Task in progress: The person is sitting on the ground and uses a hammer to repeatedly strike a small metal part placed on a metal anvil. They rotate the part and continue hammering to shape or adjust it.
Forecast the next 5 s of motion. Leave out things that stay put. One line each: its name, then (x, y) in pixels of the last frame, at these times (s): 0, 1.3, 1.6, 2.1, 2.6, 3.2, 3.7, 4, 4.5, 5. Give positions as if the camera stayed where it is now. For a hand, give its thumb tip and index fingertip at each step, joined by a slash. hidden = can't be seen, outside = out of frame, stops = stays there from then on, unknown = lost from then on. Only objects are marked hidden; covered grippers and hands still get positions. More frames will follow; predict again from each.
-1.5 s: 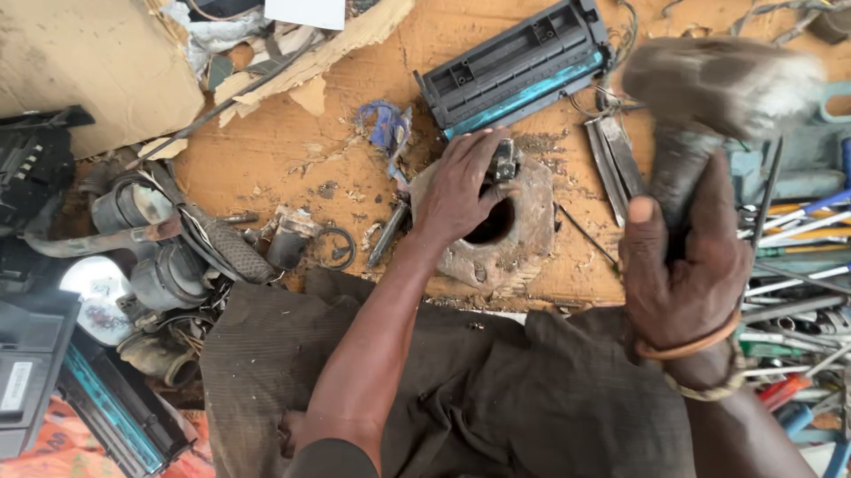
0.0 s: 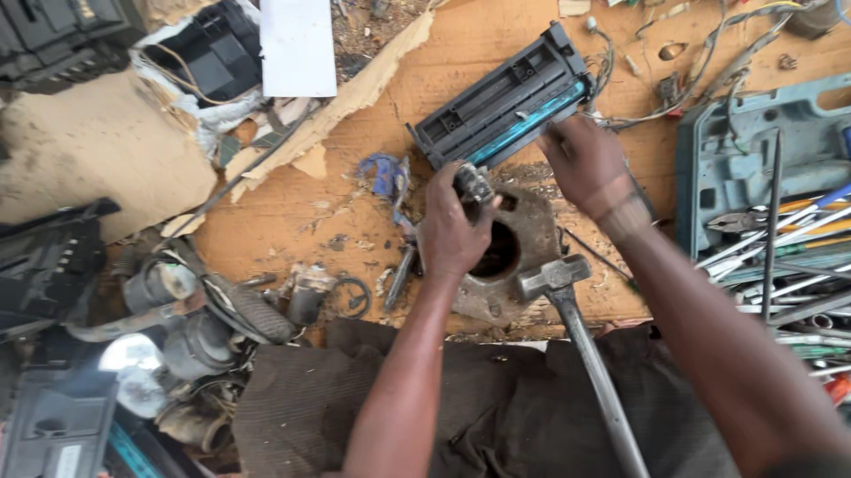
steel hammer: (585, 348) (585, 348) (585, 348) (585, 348) (565, 329) (536, 328) (501, 315) (513, 303) (521, 307) (526, 321)
small grey cast metal part: (472, 186) (604, 429) outside (501, 306) (444, 266) (437, 247) (456, 258) (460, 262) (464, 260) (473, 261)
left hand: (499, 201)/(453, 168) (623, 470)/(612, 387) outside/(628, 455) (489, 316)/(477, 264) (425, 253)/(423, 239) (397, 232)/(412, 218) (437, 236)/(456, 230) (435, 243)/(460, 232) (440, 243)/(452, 230) (448, 239)/(451, 226)
right hand: (542, 147)/(548, 131) (691, 469)/(699, 427) outside (600, 334)/(592, 307) (548, 310)/(541, 307) (527, 329)/(528, 298) (505, 345)/(515, 287) (515, 342)/(536, 280) (522, 341)/(534, 289) (528, 354)/(539, 302)

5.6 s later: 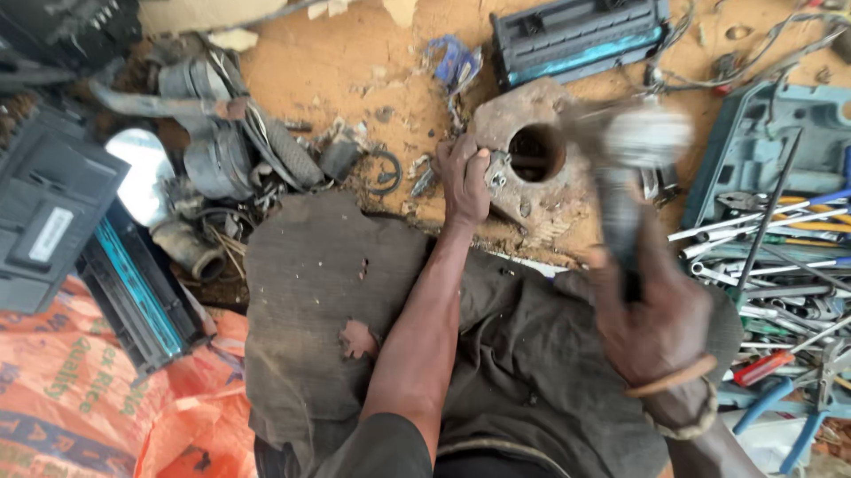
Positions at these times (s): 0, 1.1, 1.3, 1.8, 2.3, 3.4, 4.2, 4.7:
steel hammer: (622, 206) (558, 221) (582, 201) (563, 271) (573, 306) (573, 306) (556, 278) (545, 283)
small grey cast metal part: (496, 169) (497, 175) (491, 171) (487, 171) (595, 226) (589, 242) (531, 179) (497, 180)
left hand: (484, 153)/(487, 154) (484, 156)/(490, 142) (480, 151)/(479, 131) (469, 132)/(483, 132) (568, 190)/(595, 200) (582, 217)/(583, 221) (553, 201)/(527, 150) (503, 203)/(489, 147)
right hand: (591, 253)/(635, 209) (546, 250)/(569, 205) (574, 253)/(598, 209) (562, 256)/(546, 249) (584, 245)/(599, 232) (559, 272)/(573, 257) (553, 266)/(575, 252) (530, 260)/(525, 256)

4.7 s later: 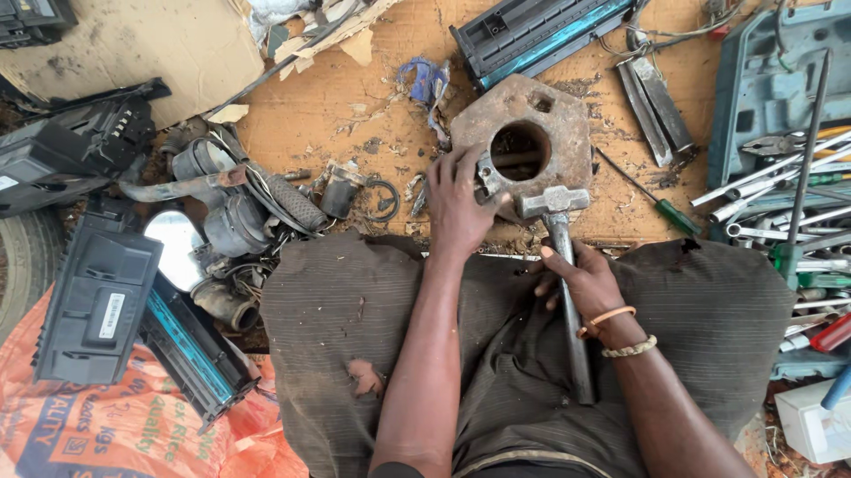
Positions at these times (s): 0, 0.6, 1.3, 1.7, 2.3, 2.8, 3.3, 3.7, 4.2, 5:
steel hammer: (565, 272) (570, 288) (570, 288) (570, 288) (571, 279) (577, 278) (598, 276) outside outside outside
small grey cast metal part: (489, 179) (554, 184) (547, 97) (556, 97) stops
steel punch: (419, 200) (419, 200) (419, 200) (417, 169) (414, 109) (568, 44) (575, 58) (592, 54) (593, 56) (592, 39)
left hand: (506, 200)/(478, 148) (567, 209)/(538, 148) (531, 123)/(534, 85) (511, 103)/(499, 73) (432, 121)/(420, 111) (577, 70)/(568, 49) (581, 84)/(572, 54) (590, 79)/(593, 40) (594, 78)/(588, 49) (598, 74)/(594, 42)
right hand: (546, 252)/(543, 248) (553, 203)/(578, 170) (578, 219)/(587, 197) (568, 216)/(594, 190) (542, 240)/(542, 244) (542, 244)/(529, 235) (573, 244)/(565, 229) (794, 63)/(808, 20) (684, 31)/(706, 26) outside

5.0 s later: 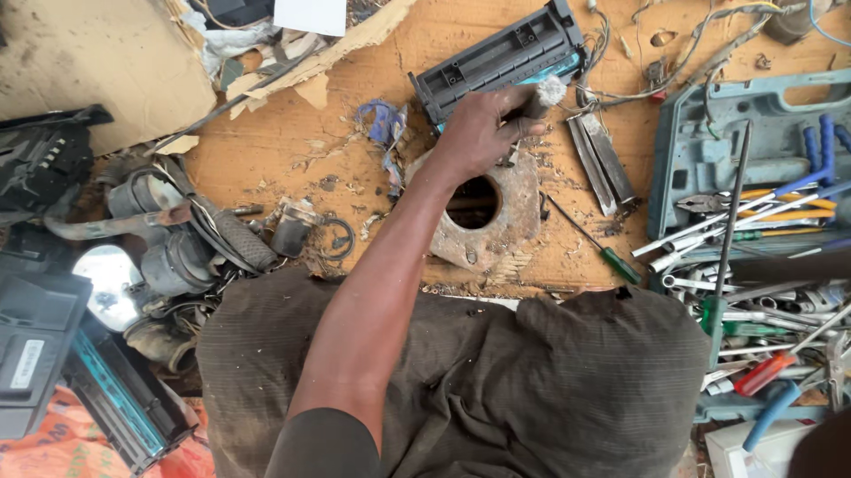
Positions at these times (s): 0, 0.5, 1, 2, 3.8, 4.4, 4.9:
steel hammer: (780, 172) (799, 216) (581, 311) (501, 342) stops
small grey cast metal part: (508, 158) (508, 158) (508, 158) (508, 158) (508, 158) (508, 158) (490, 164)
steel punch: (537, 102) (540, 111) (451, 86) (392, 197) stops
left hand: (544, 131)/(542, 100) (541, 140)/(539, 105) (468, 112)/(451, 99) (515, 251)/(512, 235) outside (466, 168)/(461, 130) (482, 177)/(470, 145)
right hand: (839, 187)/(822, 175) (762, 110)/(756, 120) (578, 274)/(568, 280) (542, 290)/(549, 268) unknown

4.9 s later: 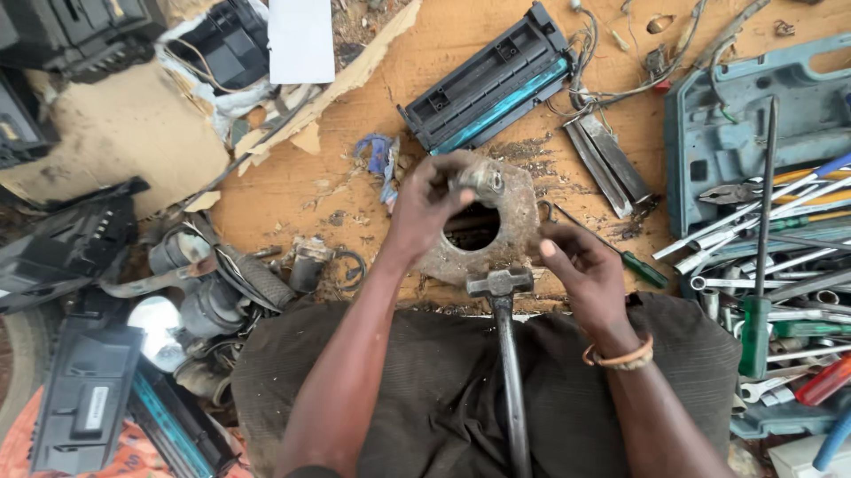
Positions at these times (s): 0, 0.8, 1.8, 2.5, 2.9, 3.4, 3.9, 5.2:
steel hammer: (509, 358) (509, 358) (509, 358) (509, 358) (524, 352) (822, 345) (831, 326) (515, 357)
small grey cast metal part: (481, 181) (494, 165) (498, 172) (509, 173) (509, 173) (509, 173) (509, 173) (502, 167)
steel punch: (398, 220) (398, 220) (384, 187) (496, 133) (515, 132) (526, 131) (533, 137) hidden
left hand: (476, 193)/(464, 162) (364, 152)/(356, 140) (397, 206)/(387, 189) (503, 159)/(503, 119) (522, 158)/(517, 126) (533, 154)/(535, 108) (541, 154)/(545, 109) (499, 180)/(516, 148)
right hand: (551, 249)/(550, 229) (500, 176)/(510, 154) (502, 189)/(506, 154) (522, 311)/(547, 273) (516, 335)/(510, 320) (843, 259)/(841, 259) (850, 212)/outside (500, 327)/(499, 333)

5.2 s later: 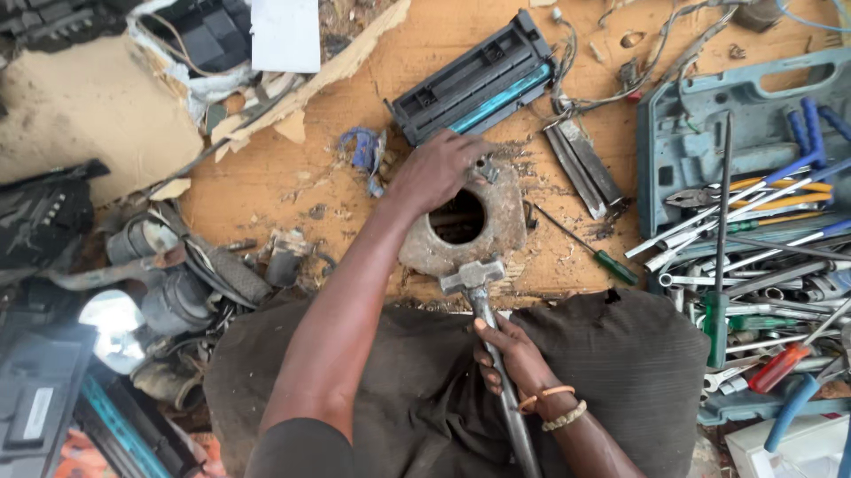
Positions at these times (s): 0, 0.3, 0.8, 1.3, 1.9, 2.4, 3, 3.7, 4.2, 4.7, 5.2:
steel hammer: (496, 352) (541, 305) (522, 259) (550, 281) (479, 351) stops
small grey cast metal part: (484, 167) (475, 166) (475, 166) (441, 147) (395, 226) (447, 221) (448, 199) (452, 198) (471, 196) (437, 217) (444, 214)
steel punch: hidden (377, 184) (367, 237) stops
left hand: (479, 180)/(496, 150) (416, 178)/(391, 142) (449, 160)/(461, 125) (434, 153)/(436, 137) (414, 237)/(392, 198) (416, 248)/(383, 194) (324, 201)/(306, 180) (428, 247)/(418, 212) (423, 241)/(427, 232) (427, 243)/(430, 233) (431, 240)/(432, 240)
right hand: (479, 324)/(477, 330) (548, 265)/(534, 268) (524, 236)/(513, 243) (551, 245)/(542, 257) (510, 285)/(526, 272) (467, 235)/(472, 199) (457, 199)/(452, 178) (472, 207)/(476, 194) (496, 203)/(503, 187) (465, 227)/(473, 212) (468, 226)/(480, 213)

